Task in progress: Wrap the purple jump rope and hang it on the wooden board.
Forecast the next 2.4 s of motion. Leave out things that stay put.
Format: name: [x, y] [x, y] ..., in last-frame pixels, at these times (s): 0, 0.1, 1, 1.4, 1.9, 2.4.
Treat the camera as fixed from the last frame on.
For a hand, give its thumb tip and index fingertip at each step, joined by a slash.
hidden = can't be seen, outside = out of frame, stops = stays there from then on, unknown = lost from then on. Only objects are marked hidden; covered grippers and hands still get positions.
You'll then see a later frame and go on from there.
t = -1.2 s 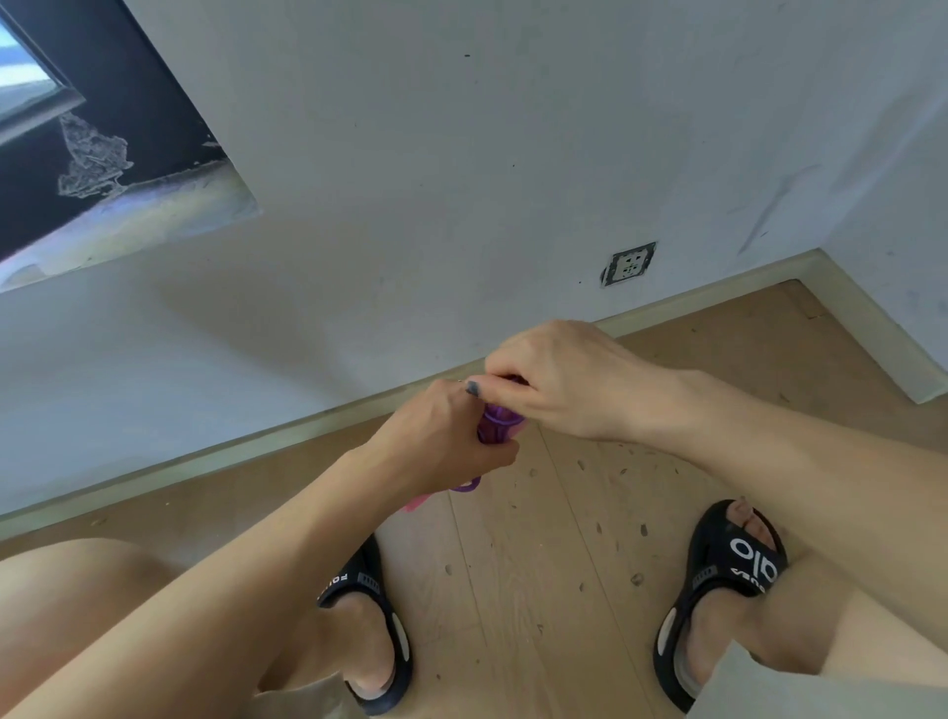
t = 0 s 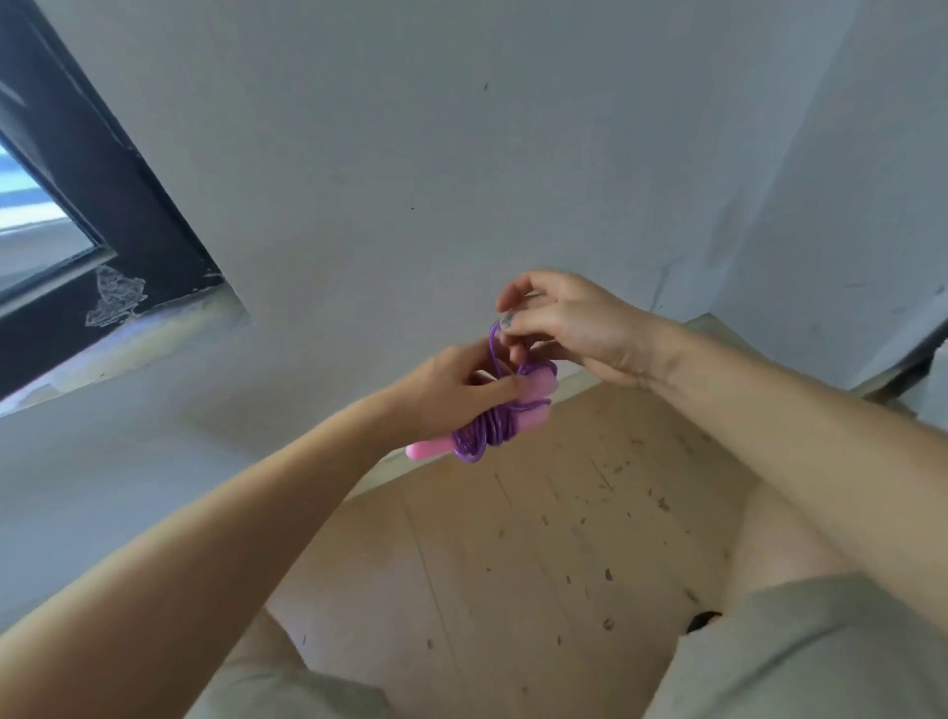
purple jump rope with pink handles: [490, 417] [499, 373] hidden hidden hidden hidden
left hand: [528, 379]/[525, 375] [529, 325]/[528, 333] unknown
right hand: [506, 328]/[497, 313] [519, 279]/[515, 261] unknown

